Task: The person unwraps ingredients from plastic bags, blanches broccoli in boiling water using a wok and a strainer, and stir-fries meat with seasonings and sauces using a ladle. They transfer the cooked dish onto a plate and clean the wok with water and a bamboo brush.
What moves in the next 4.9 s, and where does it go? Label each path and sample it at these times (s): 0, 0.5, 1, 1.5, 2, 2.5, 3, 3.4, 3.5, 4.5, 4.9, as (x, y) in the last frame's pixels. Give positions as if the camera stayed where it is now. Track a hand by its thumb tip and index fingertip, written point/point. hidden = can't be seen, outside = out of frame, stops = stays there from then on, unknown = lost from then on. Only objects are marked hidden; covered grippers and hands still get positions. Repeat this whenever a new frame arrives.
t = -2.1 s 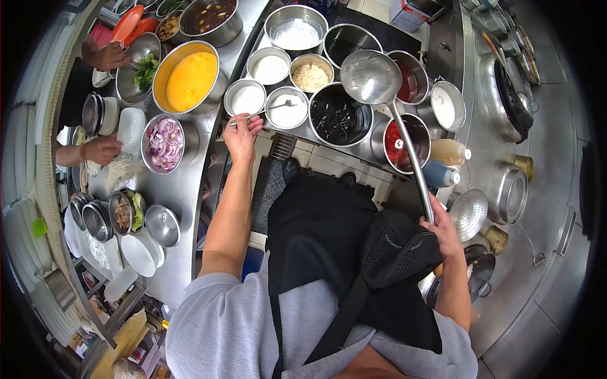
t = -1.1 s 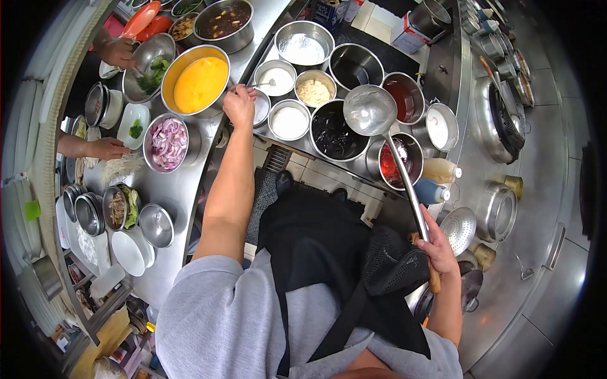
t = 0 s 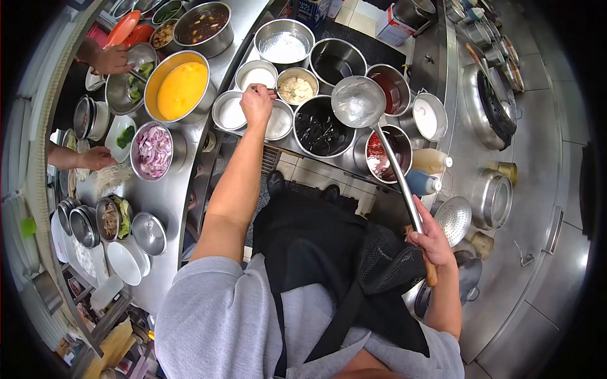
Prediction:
long steel ladle with wooden grip: (384, 142) (385, 142) (381, 143) (386, 143) (376, 153) (355, 165) (364, 166) (399, 203) (416, 220) (438, 322) (438, 324)
small metal spoon: (275, 91) (276, 89) (281, 90) (279, 89) (245, 81) (239, 92) stops
left hand: (262, 84)/(266, 88) (249, 85)/(256, 87) (265, 82)/(266, 85) (257, 81)/(261, 85) (229, 82)/(230, 82) (235, 127)/(231, 123) (257, 149)/(258, 147) (342, 245)/(342, 233) (373, 311)/(375, 297) outside (459, 320)/(455, 303)
right hand: (411, 237)/(415, 197) (412, 239)/(415, 197) (409, 240)/(412, 197) (409, 244)/(415, 201) (406, 248)/(409, 204) (387, 242)/(388, 204) (381, 261)/(388, 220) (398, 288)/(402, 250) (406, 305)/(411, 269) (416, 334)/(425, 328) (418, 332)/(427, 331)

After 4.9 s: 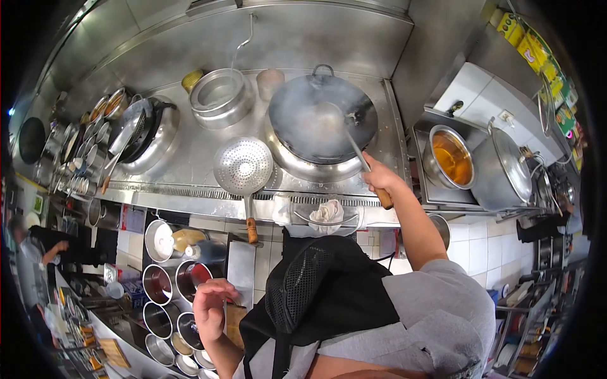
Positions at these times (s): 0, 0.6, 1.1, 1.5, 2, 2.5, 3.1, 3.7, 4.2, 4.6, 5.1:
long steel ladle with wooden grip: (353, 142) (330, 132) (366, 129) (368, 146) (321, 129) (179, 309) (156, 336) (146, 343) (184, 252) (357, 135) (357, 134)
left hand: (216, 314)/(223, 289) (310, 226)/(312, 218) (344, 155)/(341, 153) (349, 153)/(346, 155) (322, 210)/(317, 200) (263, 335)/(260, 335) (286, 344)/(287, 343) (283, 340)/(282, 337) (259, 324)/(256, 316) (219, 254)/(201, 262) (187, 268)/(185, 264)
right hand: (367, 173)/(368, 150) (363, 169)/(350, 147) (381, 164)/(378, 144) (403, 198)/(398, 173) (373, 189)/(364, 158) (197, 315)/(183, 297) (179, 332)/(165, 324) (172, 344)/(159, 329) (257, 281)/(234, 250) (388, 183)/(378, 151) (371, 171)/(370, 148)

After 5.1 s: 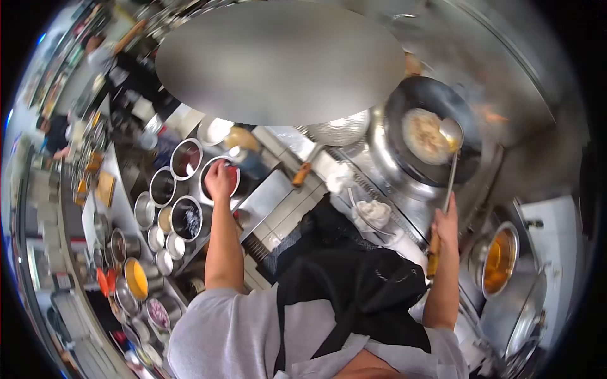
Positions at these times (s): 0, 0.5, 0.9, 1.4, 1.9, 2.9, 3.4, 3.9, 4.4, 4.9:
long steel ladle with wooden grip: (452, 171) (444, 156) (431, 158) (465, 175) (469, 185) (435, 171) (436, 155) (441, 180) (451, 166) (448, 159)
amber sauce bottle with white cap: (241, 139) (242, 139) (246, 126) (374, 75) (417, 93) (246, 133) (230, 139) (245, 140) stops
dark sauce bottle with white cap: (249, 163) (249, 163) (249, 163) (249, 163) (249, 163) (249, 163) (249, 163) (255, 160) (252, 157) (269, 134)
left hand: (222, 163)/(223, 159) (233, 136)/(237, 135) (246, 116)/(243, 118) (404, 78)/(404, 76) (455, 118)/(452, 116) (235, 131)/(230, 119) (218, 148)/(217, 132) (246, 164)/(242, 144) (241, 158)/(241, 152) (265, 111)/(261, 113)
right hand: (438, 211)/(452, 191) (433, 210)/(445, 187) (424, 213)/(436, 188) (447, 241)/(462, 217) (454, 246)/(462, 223) (428, 202)/(440, 185) (434, 195)/(441, 170) (442, 247)/(453, 220) (438, 203)/(452, 191) (460, 215)/(459, 190)

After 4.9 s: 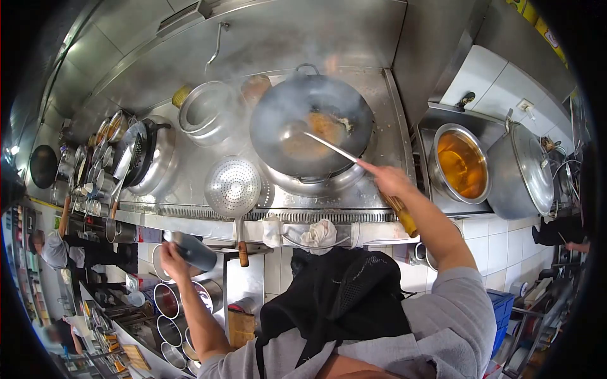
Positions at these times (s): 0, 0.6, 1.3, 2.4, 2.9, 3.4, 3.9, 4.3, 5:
long steel ladle with wooden grip: (329, 145) (353, 160) (355, 162) (342, 128) (348, 152) (348, 154) (337, 148) (350, 158) (185, 133)
black wok with loop handles: (311, 126) (311, 126) (311, 126) (311, 126) (311, 126) (308, 134) (309, 143) (308, 131) (309, 128)
dark sauce bottle with white cap: (192, 250) (258, 131) (257, 137) (205, 275) stops
left hand: (172, 242)/(172, 244) (309, 123)/(306, 120) (307, 123)/(304, 121) (186, 272)/(182, 270) (194, 269)/(182, 264) (325, 193)/(319, 195) (325, 218)/(319, 221) (307, 193)/(305, 186) (228, 313)/(225, 307)
right hand: (382, 177)/(362, 159) (389, 225)/(386, 197) (386, 221)/(382, 193) (352, 167)/(355, 143) (404, 191)/(386, 169) (391, 208)/(381, 176) (395, 207)/(377, 179) (382, 220)/(375, 187) (192, 139)/(198, 136)

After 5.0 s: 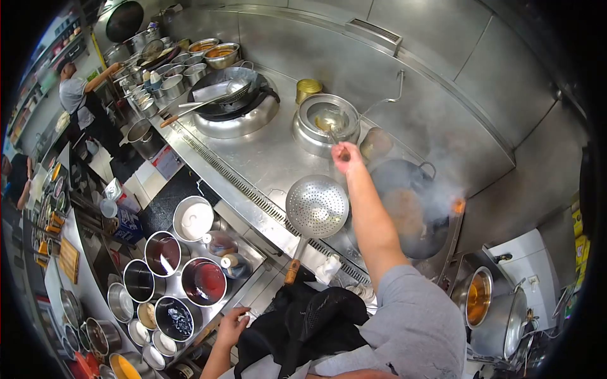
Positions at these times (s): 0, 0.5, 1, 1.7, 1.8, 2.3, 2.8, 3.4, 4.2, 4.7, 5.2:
long steel ladle with wooden grip: (333, 135) (374, 137) (337, 130) (486, 230) (480, 231) (274, 215) (213, 228) (205, 232) (346, 213) (435, 241) (439, 246)
folded white cloth: (328, 270) (328, 270) (328, 270) (328, 270) (328, 270) (328, 270) (328, 270) (328, 270) (328, 270) (332, 265) (327, 242)
left hand: (248, 319)/(247, 311) (231, 333)/(236, 323) (238, 338)/(247, 325) (284, 302)/(296, 293) (278, 292)/(289, 284) (190, 250)/(184, 248) (196, 241)/(191, 243) (191, 246)/(187, 246) (271, 270)/(274, 263) (332, 275)/(330, 252) (334, 245)/(336, 235)
right hand: (337, 148)/(341, 149) (373, 166)/(376, 155) (352, 127)/(353, 128) (466, 273)/(480, 256) (453, 289)/(467, 273) (337, 273)/(326, 247) (277, 250)/(249, 234) (259, 253)/(249, 236) (380, 288)/(371, 259) (422, 281)/(429, 266) (434, 285)/(438, 271)

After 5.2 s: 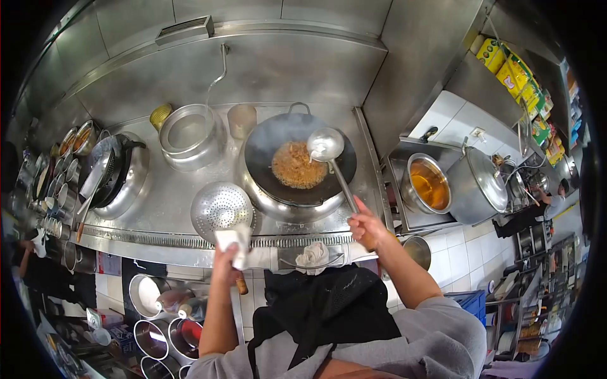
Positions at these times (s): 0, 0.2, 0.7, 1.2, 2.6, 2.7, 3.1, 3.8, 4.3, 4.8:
long steel ladle with wooden grip: (339, 173) (343, 169) (355, 156) (334, 175) (348, 176) (351, 187) (433, 187) (389, 181) (324, 174) (354, 184)
black wok with loop handles: (300, 159) (300, 159) (300, 159) (300, 160) (298, 189) (301, 173) (297, 158) (297, 157) (297, 157) (298, 196)
folded white cloth: (233, 244) (236, 243) (291, 225) (302, 207) (297, 247) (297, 222) (301, 207) (304, 205) (303, 206) (299, 254)
left hand: (236, 244)/(235, 233) (231, 238)/(241, 234) (285, 213)/(294, 214) (305, 200)/(307, 203) (303, 236)/(304, 234) (302, 215)/(305, 216) (306, 196)/(308, 200) (308, 197)/(312, 200) (308, 198)/(312, 203) (305, 236)/(306, 231)
right hand: (359, 211)/(356, 195) (364, 206)/(358, 191) (371, 199)/(367, 175) (376, 220)/(360, 197) (392, 227)/(380, 203) (392, 246)/(387, 221) (421, 248)/(433, 226) (404, 247)/(408, 221) (355, 209)/(348, 185) (404, 228)/(392, 205)

